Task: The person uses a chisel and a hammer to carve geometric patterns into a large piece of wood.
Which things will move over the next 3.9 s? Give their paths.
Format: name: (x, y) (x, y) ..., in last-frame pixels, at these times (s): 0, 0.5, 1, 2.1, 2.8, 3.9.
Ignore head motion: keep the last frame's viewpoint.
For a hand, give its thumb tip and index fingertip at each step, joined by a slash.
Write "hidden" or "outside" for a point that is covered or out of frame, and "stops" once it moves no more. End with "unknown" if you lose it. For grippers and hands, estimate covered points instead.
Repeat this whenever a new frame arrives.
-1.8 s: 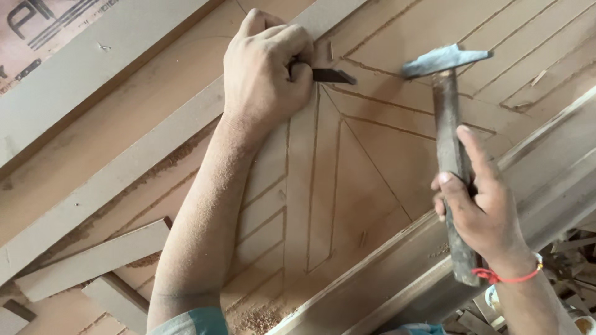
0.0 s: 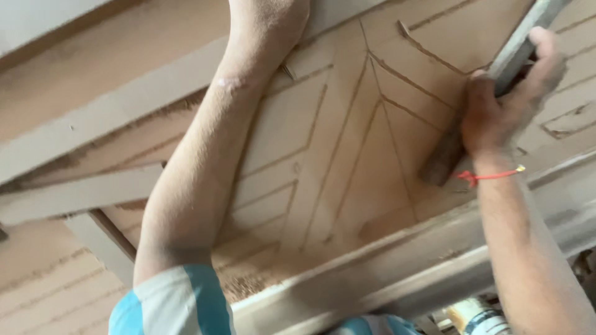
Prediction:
flat dark metal chisel: hidden (298, 52) (314, 72) (325, 67) (284, 113) (324, 70)
wooden-handled hammer: (500, 76) (538, 59) (532, 22) (418, 8) (416, 14) (419, 16)
right hand: (487, 87)/(527, 40) (502, 86)/(533, 70) (493, 29)/outside outside outside outside

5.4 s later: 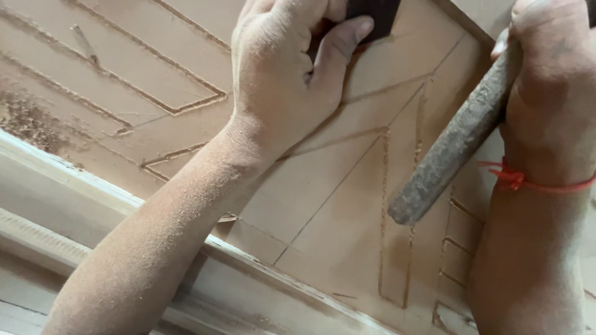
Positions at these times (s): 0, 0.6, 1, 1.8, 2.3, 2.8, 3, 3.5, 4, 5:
flat dark metal chisel: (374, 14) (372, 10) (375, 8) (379, 2) outside (375, 4) (378, 7) (377, 6) (372, 6) (379, 16)
wooden-handled hammer: (489, 93) (493, 92) (491, 92) (492, 88) (518, 86) outside outside outside (548, 161) (533, 143)
left hand: (359, 20)/(335, 24) (351, 20)/(334, 18) (355, 20)/(332, 26) (366, 20)/(338, 26) (358, 25)/(335, 37) (361, 18)/(338, 25) (363, 22)/(341, 28) (364, 23)/(341, 26) (360, 10)/(334, 19) (369, 32)/(344, 34)
right hand: (538, 31)/(511, 51) (531, 15)/(505, 14) (532, 14)/(501, 16) outside outside/(524, 5) (573, 167)/(588, 129) (567, 194)/(593, 136) (577, 204)/(587, 127) (519, 203)/(546, 142) (489, 191)/(528, 144)

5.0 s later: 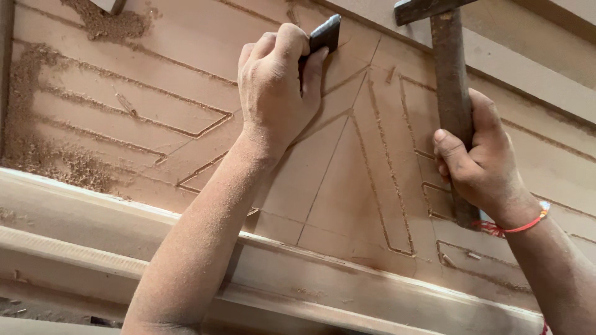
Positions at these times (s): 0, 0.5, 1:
flat dark metal chisel: (323, 36) (331, 45) (331, 47)
wooden-handled hammer: (453, 93) (452, 98) outside
right hand: (438, 135)/(452, 95) (440, 135)/(452, 94) (499, 168)/(526, 133)

